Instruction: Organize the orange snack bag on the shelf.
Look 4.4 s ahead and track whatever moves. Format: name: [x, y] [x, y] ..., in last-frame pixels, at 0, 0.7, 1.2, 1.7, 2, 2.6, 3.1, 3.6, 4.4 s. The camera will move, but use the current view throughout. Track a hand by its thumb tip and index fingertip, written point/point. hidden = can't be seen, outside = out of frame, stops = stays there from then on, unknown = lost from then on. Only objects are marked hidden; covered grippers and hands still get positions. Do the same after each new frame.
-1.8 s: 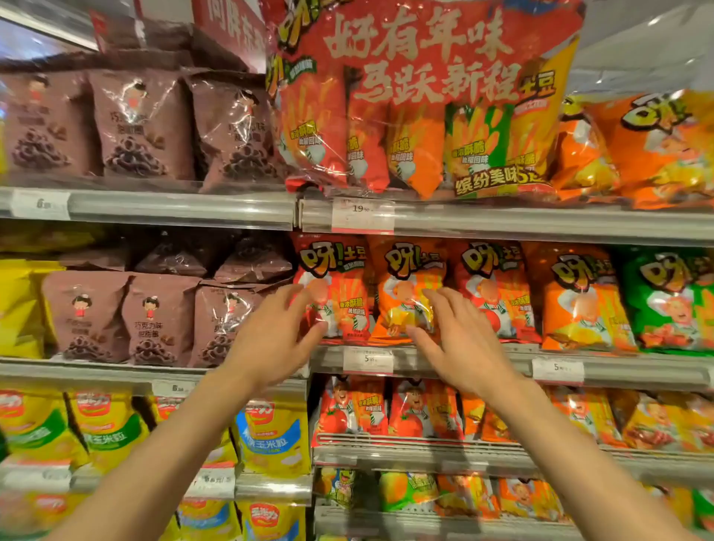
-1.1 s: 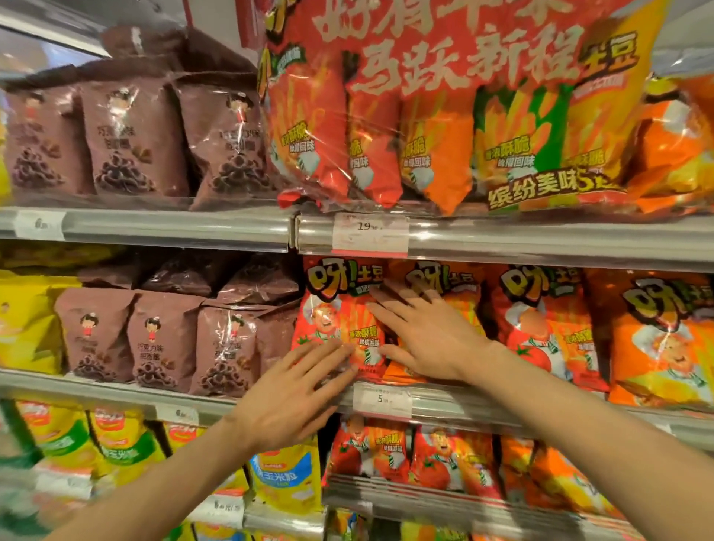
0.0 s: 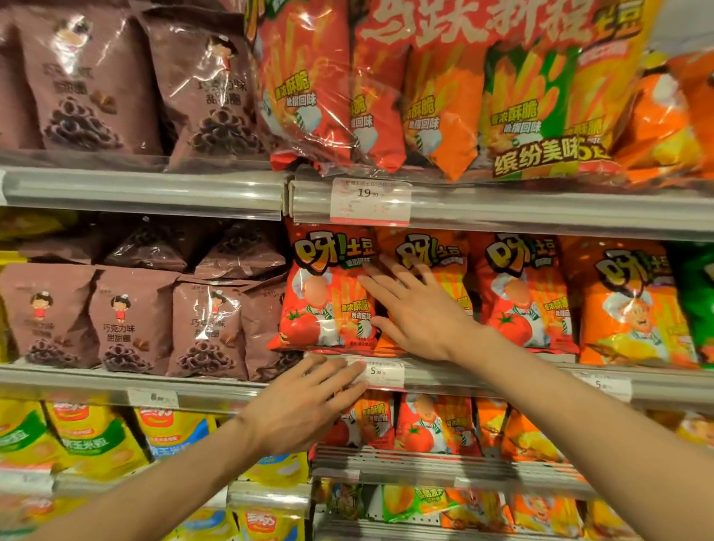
left hand: [332, 420]/[356, 382] [349, 414]/[376, 376] [345, 419]/[370, 378] [387, 428]/[386, 383] [457, 439]/[443, 400] [599, 394]/[607, 415] [595, 382]/[596, 402] [596, 378]/[598, 401] [603, 379]/[606, 408]
right hand: [374, 317]/[365, 275] [425, 329]/[434, 288] [423, 328]/[433, 285] [443, 388]/[461, 336] [555, 428]/[571, 383] [675, 412]/[664, 380] [654, 424]/[637, 381] [658, 353]/[667, 304] [576, 319]/[556, 282]

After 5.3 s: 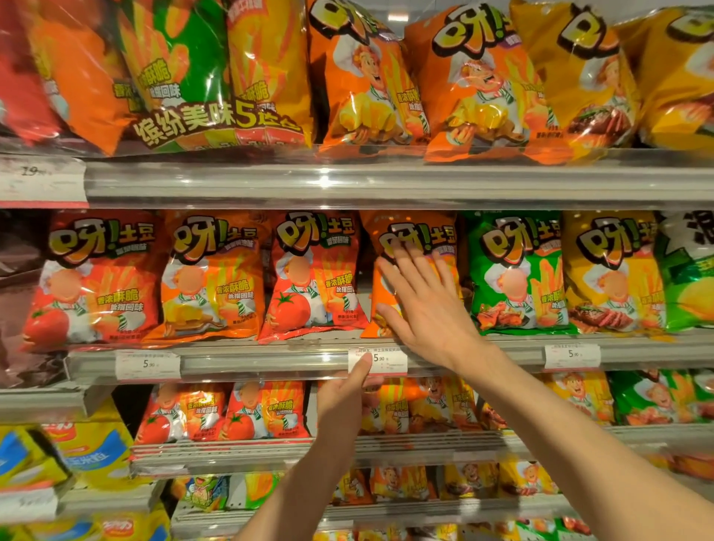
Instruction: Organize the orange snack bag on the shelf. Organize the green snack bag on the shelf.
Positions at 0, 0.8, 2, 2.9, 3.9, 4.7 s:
left hand: [368, 350]/[384, 378] [400, 404]/[399, 403] [564, 366]/[559, 377] [566, 350]/[567, 369] [562, 353]/[570, 370] [573, 350]/[571, 381]
right hand: [382, 300]/[387, 258] [460, 440]/[484, 387] [679, 382]/[668, 356] [576, 303]/[569, 258] [648, 298]/[657, 256] [622, 307]/[645, 259]

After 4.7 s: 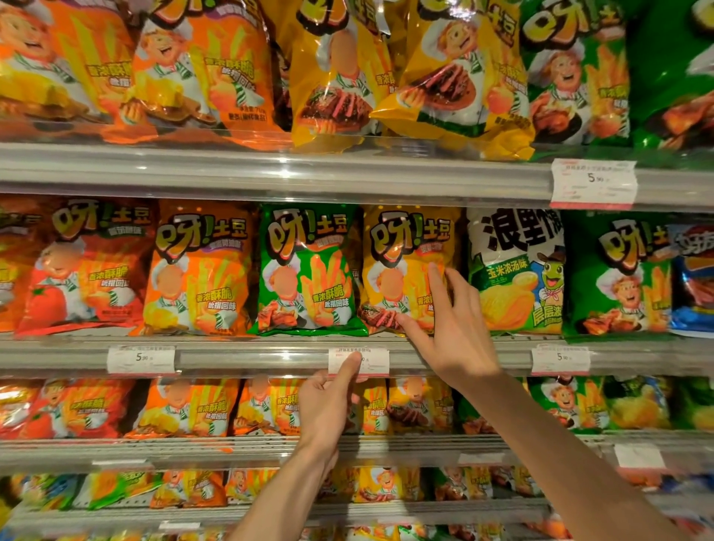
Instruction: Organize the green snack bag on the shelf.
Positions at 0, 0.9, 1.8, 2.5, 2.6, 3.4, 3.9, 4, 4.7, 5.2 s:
left hand: [356, 355]/[355, 388] [360, 449]/[346, 410] [568, 500]/[530, 468] [556, 365]/[563, 383] [552, 361]/[558, 372] [557, 355]/[565, 379] [555, 354]/[571, 378] [553, 355]/[567, 377] [563, 353]/[585, 385] [567, 352]/[593, 391]
right hand: [402, 310]/[437, 259] [423, 440]/[448, 388] [635, 521]/[625, 485] [612, 387]/[607, 354] [602, 382]/[595, 349] [539, 312]/[535, 268] [543, 313]/[534, 268] [557, 311]/[551, 265] [628, 316]/[644, 275] [622, 319]/[637, 277]

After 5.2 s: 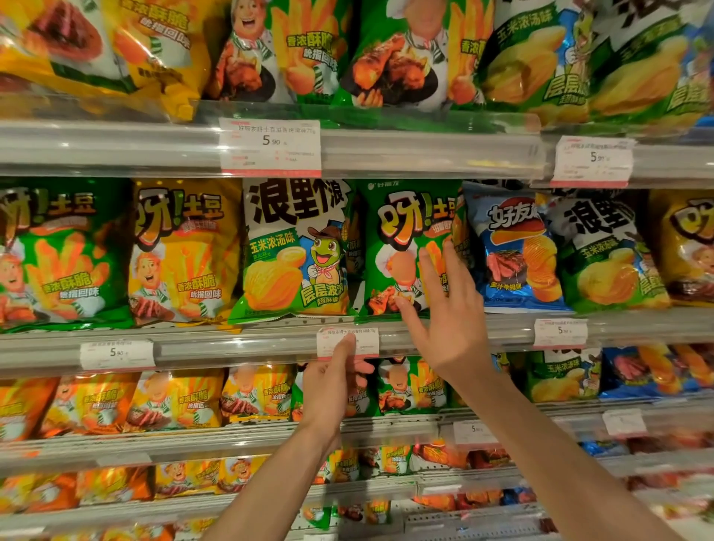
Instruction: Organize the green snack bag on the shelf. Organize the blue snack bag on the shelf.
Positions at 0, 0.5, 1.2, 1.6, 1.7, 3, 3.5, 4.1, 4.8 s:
left hand: [349, 334]/[373, 373] [350, 360]/[356, 361] [468, 426]/[451, 397] [577, 380]/[553, 358] [591, 370]/[565, 349] [569, 328]/[573, 355] [571, 326]/[573, 355] [572, 327]/[573, 356] [570, 330]/[583, 353]
right hand: [401, 296]/[426, 252] [414, 356]/[447, 310] [523, 440]/[527, 401] [642, 391]/[620, 358] [644, 378]/[626, 345] [602, 306]/[596, 278] [542, 282]/[549, 223] [553, 282]/[554, 235] [619, 281]/[640, 232]

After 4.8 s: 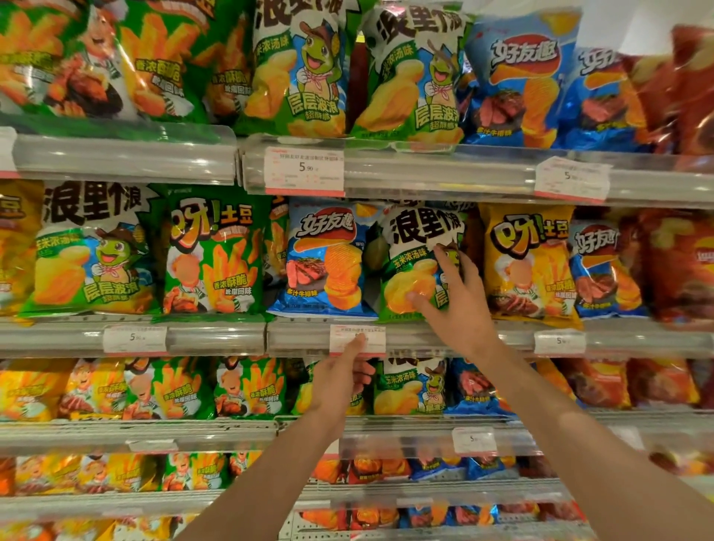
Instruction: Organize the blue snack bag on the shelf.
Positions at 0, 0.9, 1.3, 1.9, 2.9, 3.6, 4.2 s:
left hand: [363, 339]/[376, 362] [360, 367]/[364, 372] [365, 441]/[363, 419] [519, 452]/[500, 432] [557, 346]/[566, 367] [556, 342]/[554, 358] [554, 343]/[557, 360]
right hand: [411, 292]/[440, 245] [422, 349]/[460, 307] [419, 469]/[437, 428] [595, 465]/[572, 443] [603, 362]/[599, 325] [587, 307]/[584, 264] [549, 304]/[557, 246]

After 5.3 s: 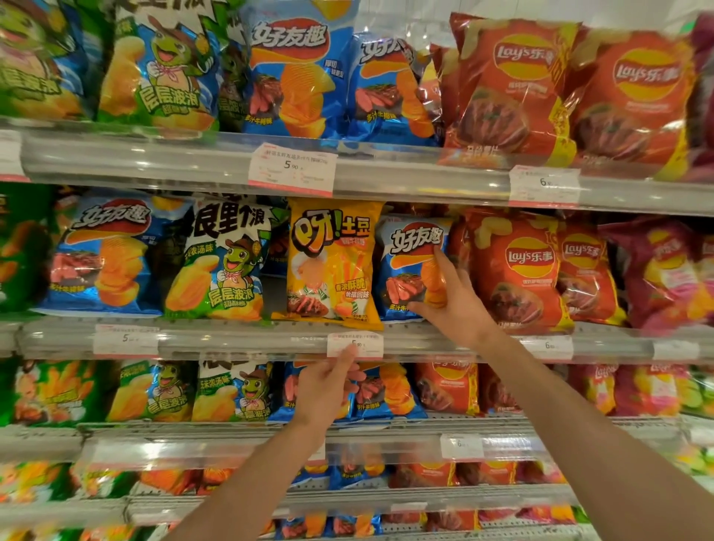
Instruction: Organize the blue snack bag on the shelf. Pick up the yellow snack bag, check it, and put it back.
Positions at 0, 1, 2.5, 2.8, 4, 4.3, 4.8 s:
yellow potato snack bag: [331, 263] [331, 263] [331, 263] [330, 261] [317, 306] [253, 369] outside
left hand: [350, 346]/[360, 372] [352, 346]/[359, 378] [302, 331]/[284, 299] [312, 280]/[296, 256] [291, 328]/[279, 303] [226, 407]/[195, 379] outside
right hand: [410, 305]/[439, 246] [406, 308]/[432, 246] [405, 362]/[445, 319] [371, 290]/[404, 256] [354, 336]/[362, 305] [294, 407]/[301, 364] outside/[32, 418]

